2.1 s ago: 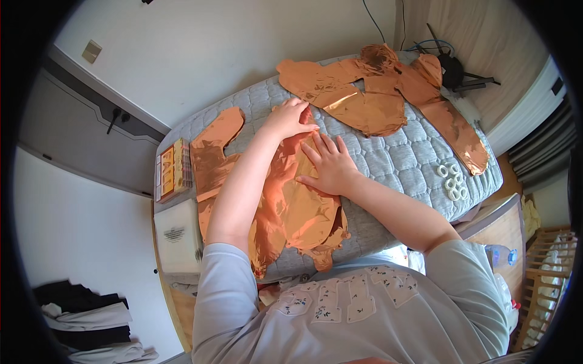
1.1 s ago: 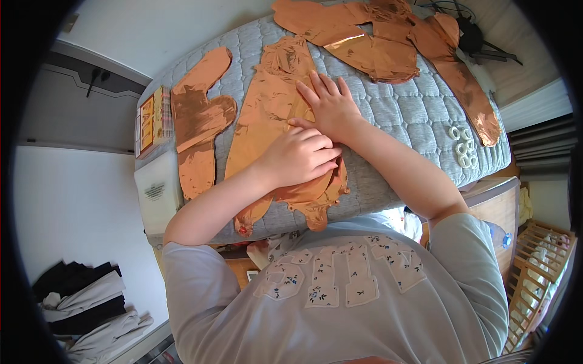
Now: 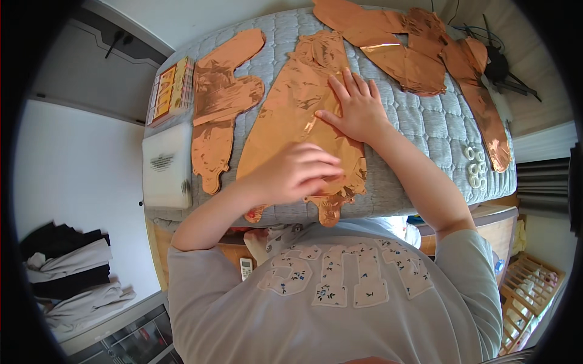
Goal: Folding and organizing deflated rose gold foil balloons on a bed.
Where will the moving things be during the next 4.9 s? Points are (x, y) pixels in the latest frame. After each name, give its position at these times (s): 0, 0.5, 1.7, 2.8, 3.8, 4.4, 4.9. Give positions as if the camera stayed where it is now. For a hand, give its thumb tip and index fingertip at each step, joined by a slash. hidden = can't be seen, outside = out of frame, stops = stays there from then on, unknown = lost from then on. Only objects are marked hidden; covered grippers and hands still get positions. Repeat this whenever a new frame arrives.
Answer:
rose gold foil letter A balloon: (308, 121) (308, 122) (309, 116) (310, 118) (324, 115) stops
left hand: (322, 190)/(341, 174) (292, 170)/(306, 166) (328, 177)/(325, 129) (320, 192)/(305, 139) (354, 161)/(360, 125) (318, 124)/(302, 84) (318, 130)/(305, 91)

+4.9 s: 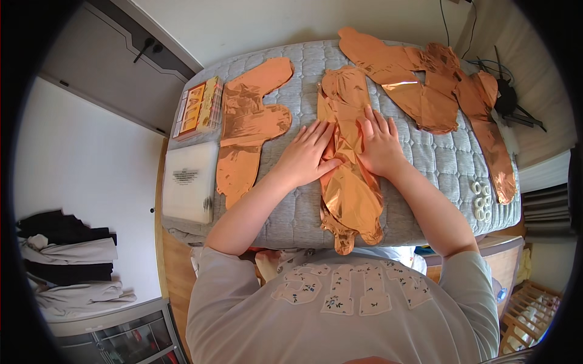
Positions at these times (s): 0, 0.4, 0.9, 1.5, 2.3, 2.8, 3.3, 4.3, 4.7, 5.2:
left hand: (338, 162)/(328, 124) (341, 165)/(331, 124) (344, 166)/(337, 126) (344, 164)/(341, 125) (322, 119)/(326, 102) (324, 118)/(326, 88) (346, 152)/(348, 121) (355, 173)/(354, 135) (358, 173)/(355, 132) (361, 174)/(356, 132)
right hand: (356, 148)/(361, 117) (358, 129)/(360, 118) (362, 137)/(361, 118) (338, 199)/(325, 187) (335, 213)/(320, 189) (334, 220)/(318, 190) (336, 227)/(317, 191) (377, 152)/(368, 138) (392, 196)/(379, 175) (384, 212)/(370, 200)

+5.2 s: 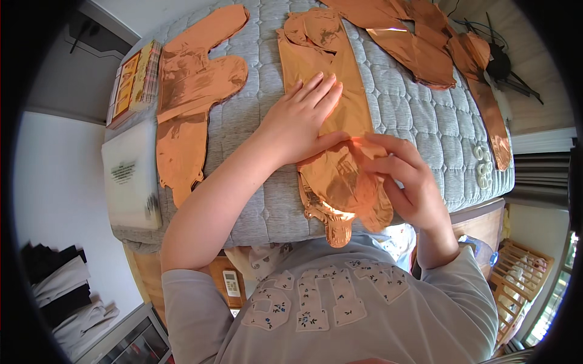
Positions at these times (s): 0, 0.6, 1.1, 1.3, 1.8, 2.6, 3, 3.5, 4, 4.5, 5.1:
rose gold foil letter A balloon: (331, 118) (331, 119) (331, 119) (332, 119) (330, 117) (329, 118) (332, 117) (333, 145) (331, 157) (337, 167) (338, 166)
right hand: (382, 185)/(365, 172) (346, 190)/(343, 170) (346, 193)/(337, 179) (358, 182)/(352, 167) (350, 181)/(354, 129) (354, 201)/(348, 125) (385, 144)/(364, 131) (374, 185)/(359, 171) (369, 199)/(351, 189) (373, 215)/(359, 203) (372, 214)/(358, 199)

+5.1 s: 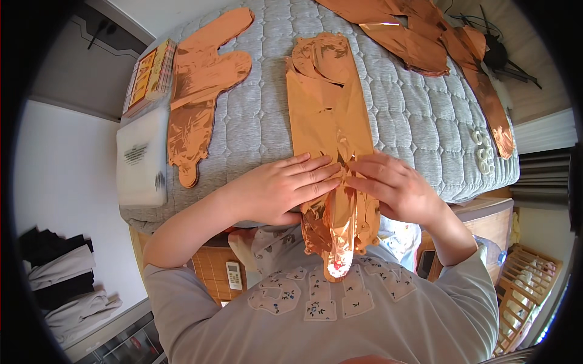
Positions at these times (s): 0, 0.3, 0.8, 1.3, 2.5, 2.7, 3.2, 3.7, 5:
rose gold foil letter A balloon: (333, 147) (334, 147) (330, 108) (328, 108) (331, 107) (331, 107) (331, 107) (332, 108) (331, 132)
left hand: (297, 219)/(337, 179) (302, 211)/(336, 179) (307, 160)/(306, 142) (309, 165)/(285, 118) (339, 222)/(347, 168) (338, 224)/(346, 168) (333, 226)/(333, 164) (305, 219)/(305, 180) (302, 225)/(312, 161)
right hand: (368, 196)/(352, 177) (364, 203)/(349, 189) (357, 149)/(356, 145) (352, 142)/(355, 139) (375, 169)/(380, 142) (379, 168)/(377, 146) (355, 211)/(353, 167) (355, 209)/(355, 168) (371, 219)/(367, 153)

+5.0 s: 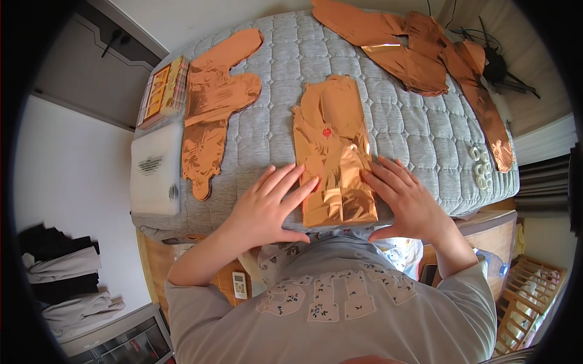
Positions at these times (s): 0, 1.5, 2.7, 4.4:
rose gold foil letter A balloon: (334, 153) (332, 164) (333, 157) (333, 130)
left hand: (306, 239)/(316, 180) (300, 194)/(314, 171) (304, 187)/(322, 166) (335, 164)/(340, 120)
right hand: (370, 234)/(367, 172) (367, 193)/(353, 168) (363, 189)/(349, 169) (362, 145)/(364, 131)

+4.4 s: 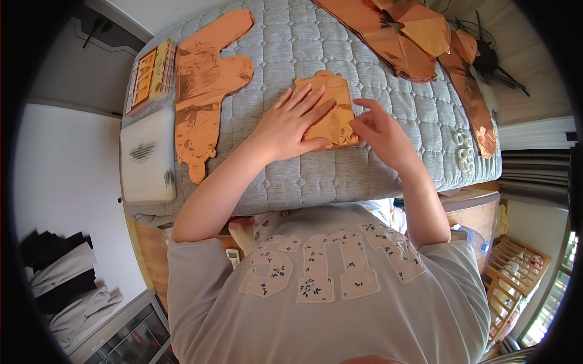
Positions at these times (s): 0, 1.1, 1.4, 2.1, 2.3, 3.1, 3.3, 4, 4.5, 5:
rose gold foil letter A balloon: (324, 111) (327, 113) (327, 114) (319, 115) (319, 114) (321, 111) (320, 110) (314, 154) (316, 149) (316, 148)
left hand: (326, 143)/(332, 102) (328, 148)/(331, 104) (327, 150)/(330, 104) (290, 158)/(285, 92) (289, 158)/(285, 91) (328, 172)/(338, 125) (326, 169)/(334, 119) (299, 126)/(296, 109) (316, 146)/(332, 112) (314, 141)/(329, 108)
right hand: (353, 126)/(355, 113) (349, 147)/(341, 100) (349, 152)/(341, 97) (352, 154)/(342, 91) (354, 154)/(342, 91) (364, 126)/(348, 95) (360, 127)/(347, 113) (342, 125)/(335, 110) (346, 120)/(341, 101) (348, 123)/(337, 115)

